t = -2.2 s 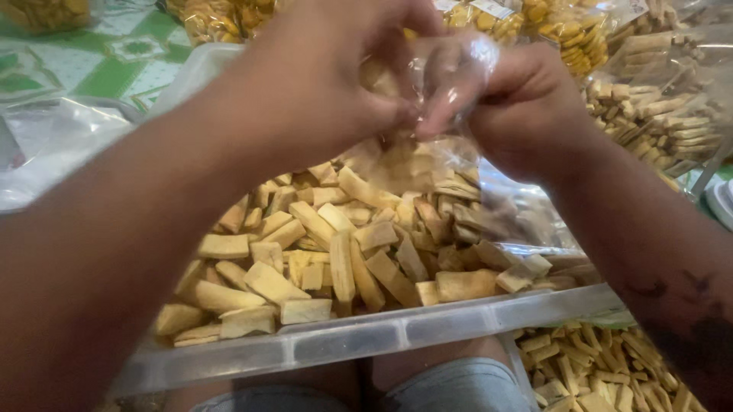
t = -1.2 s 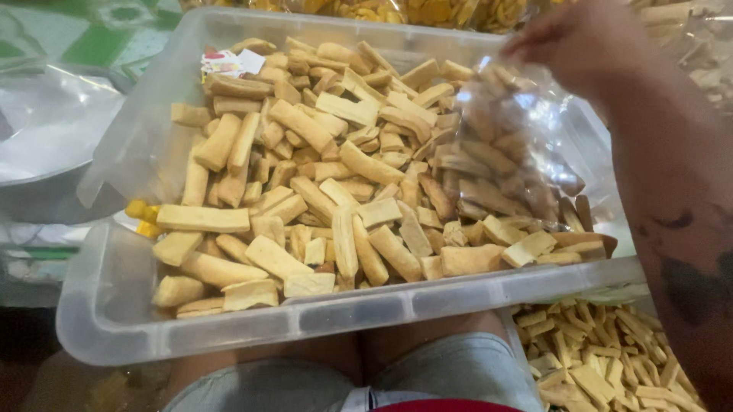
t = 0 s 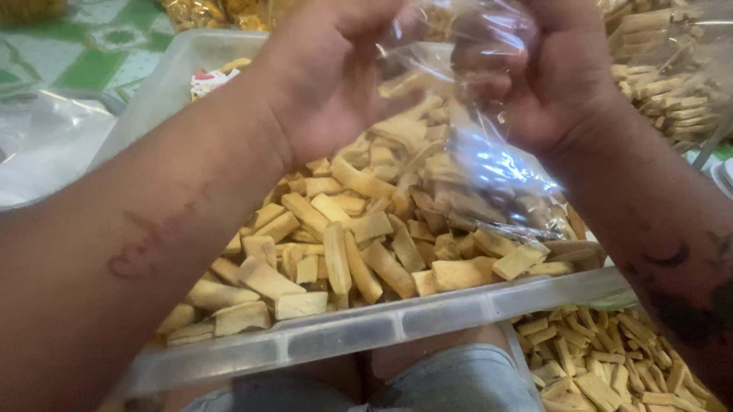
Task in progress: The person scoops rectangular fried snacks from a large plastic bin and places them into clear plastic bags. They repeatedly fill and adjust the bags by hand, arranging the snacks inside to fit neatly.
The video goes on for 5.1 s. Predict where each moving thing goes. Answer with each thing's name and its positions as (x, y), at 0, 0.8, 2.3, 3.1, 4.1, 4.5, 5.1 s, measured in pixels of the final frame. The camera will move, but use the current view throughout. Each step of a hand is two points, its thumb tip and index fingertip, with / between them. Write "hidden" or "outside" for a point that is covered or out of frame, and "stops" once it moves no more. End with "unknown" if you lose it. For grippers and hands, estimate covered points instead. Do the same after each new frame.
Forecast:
clear plastic bag: (458, 86) (420, 45) (358, 80) (378, 91) (376, 98) (377, 102) (379, 140)
left hand: outside/(404, 16) outside/(397, 5) (321, 16)/(334, 4) (356, 21)/(376, 12) (364, 10)/(388, 23) (374, 17)/(381, 32) (396, 85)/(410, 120)
right hand: outside/(496, 12) (396, 140)/(393, 11) (434, 140)/(415, 120) (463, 145)/(438, 105) (427, 102)/(434, 80) (422, 146)/(431, 122) (412, 143)/(408, 125)

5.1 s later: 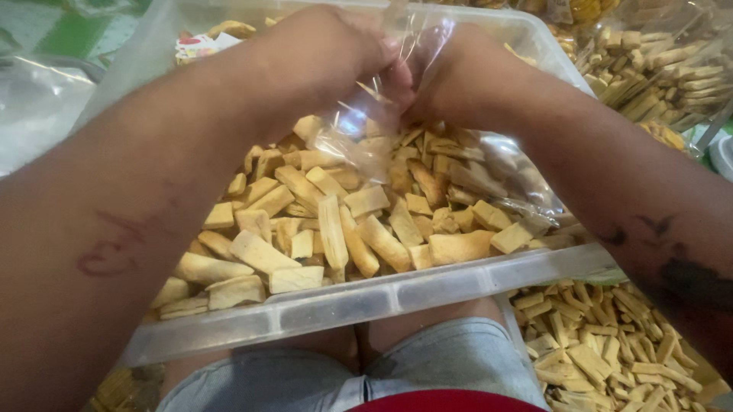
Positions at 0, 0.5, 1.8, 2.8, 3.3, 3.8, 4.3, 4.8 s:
clear plastic bag: (372, 114) (365, 150) (363, 154) (348, 165) (337, 180) (336, 180) (336, 171) (333, 179)
stack of rectangular fried snacks: hidden hidden (424, 64) (394, 81) (439, 70) (416, 95) (419, 47) (395, 62)
left hand: (390, 51)/(406, 91) (393, 108)/(392, 139) (402, 117)/(380, 146) (395, 131)/(381, 147) (358, 178)/(341, 179) (368, 172)/(369, 185) (377, 154)/(356, 171) (377, 157)/(359, 174)
right hand: (408, 118)/(404, 98) (397, 83)/(388, 80) (421, 44)/(426, 53) (417, 101)/(406, 64) (441, 74)/(443, 58) (429, 115)/(428, 95) (434, 78)/(427, 49) (409, 93)/(395, 65)

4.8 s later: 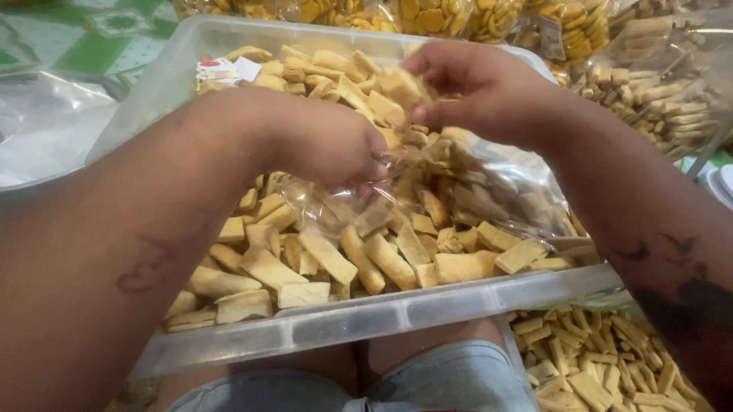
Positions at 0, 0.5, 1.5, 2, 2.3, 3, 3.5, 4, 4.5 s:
stack of rectangular fried snacks: (403, 89) (385, 85) (395, 59) (382, 96) (373, 113) (395, 109) (416, 55) (403, 95) (405, 95)
left hand: (384, 177)/(366, 193) (369, 196)/(363, 209) (381, 181)/(363, 197) (365, 189)/(373, 190) (360, 194)/(369, 193) (360, 192)/(368, 193) (358, 195)/(364, 198) (355, 192)/(383, 186) (359, 197)/(366, 191)
right hand: (415, 118)/(403, 92) (392, 111)/(391, 78) (402, 79)/(390, 80) (388, 115)/(379, 105) (386, 135)/(378, 109) (405, 128)/(412, 99) (420, 74)/(417, 68) (413, 97)/(413, 91) (411, 91)/(418, 116)

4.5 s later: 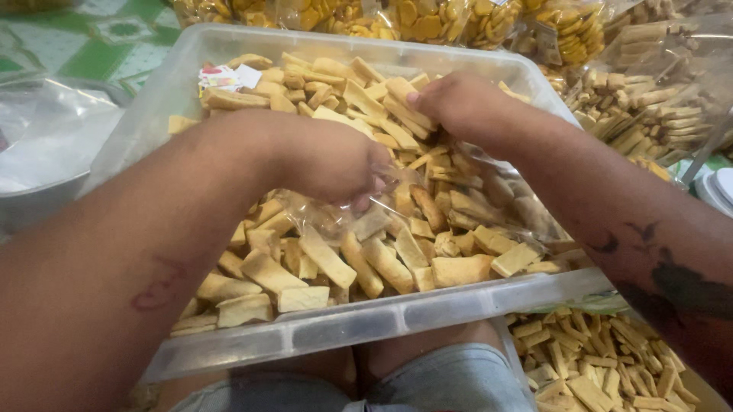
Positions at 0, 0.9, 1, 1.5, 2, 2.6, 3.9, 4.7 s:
clear plastic bag: (344, 206) (343, 209) (344, 209) (344, 208) (361, 89) (352, 46) (368, 66) (420, 84)
stack of rectangular fried snacks: (407, 103) (387, 118) (387, 118) (390, 121) (429, 101) (410, 53) (366, 66) (396, 91)
left hand: (362, 203)/(368, 198) (366, 206)/(374, 199) (363, 208)/(372, 199) (370, 194)/(369, 202) (339, 37)/(363, 49) (305, 10)/(336, 22) (347, 20)/(358, 29) (367, 22)/(386, 78)
right hand: (413, 100)/(419, 124) (391, 125)/(389, 114) (393, 129)/(387, 118) (400, 133)/(398, 96) (429, 119)/(436, 124) (417, 79)/(414, 24) (368, 110)/(386, 41) (435, 103)/(416, 58)

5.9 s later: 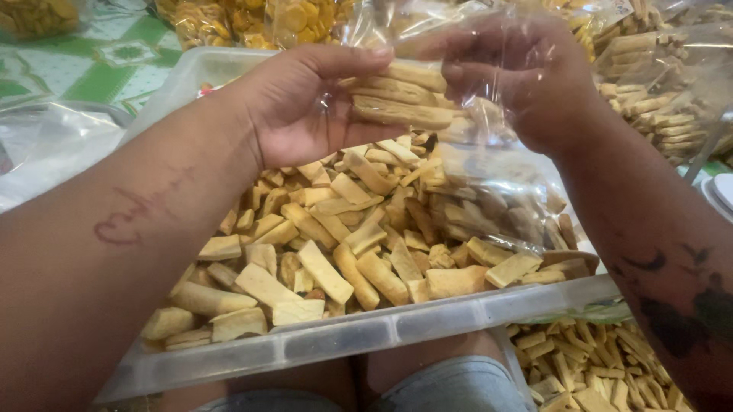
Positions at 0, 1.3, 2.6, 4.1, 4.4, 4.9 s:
clear plastic bag: (435, 86) (424, 90) (415, 71) (370, 39) stops
stack of rectangular fried snacks: (401, 96) (385, 107) (374, 84) (334, 49) stops
rectangular fried snack piece: hidden hidden hidden (404, 106) (399, 113) (390, 128)
left hand: (386, 51)/(398, 66) (386, 56)/(417, 73) (367, 21)/(373, 49) (310, 4)/(313, 14) (309, 7)/(313, 15) (308, 3)/(311, 3)
right hand: (451, 74)/(436, 55) (422, 103)/(398, 80) (378, 245)/(335, 154) (417, 90)/(421, 120) (409, 95)/(417, 117) (403, 111)/(390, 109)

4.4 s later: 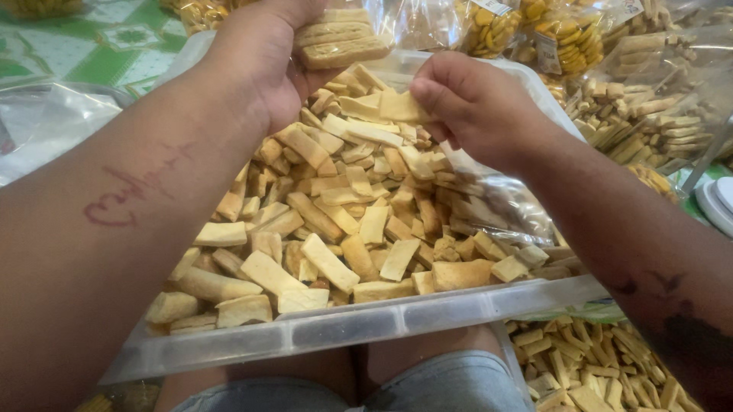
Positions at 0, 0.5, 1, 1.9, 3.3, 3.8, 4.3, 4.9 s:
clear plastic bag: (378, 30) (379, 30) (379, 28) (372, 31) hidden hidden (391, 35) (421, 55)
stack of rectangular fried snacks: (341, 39) (340, 39) (342, 37) (342, 37) hidden hidden (355, 43) (387, 70)
rectangular fried snack piece: (405, 106) (396, 121) (422, 105) (424, 128) hidden hidden hidden hidden
rectangular fried snack piece: hidden hidden hidden hidden hidden (341, 142) (370, 95) (416, 21)
right hand: (416, 88)/(423, 111) (410, 104)/(396, 102) (401, 127)/(419, 105) (400, 158)/(419, 128) (334, 210)/(295, 160) (372, 159)/(365, 137) outside/(507, 6) (456, 38)/(446, 21)

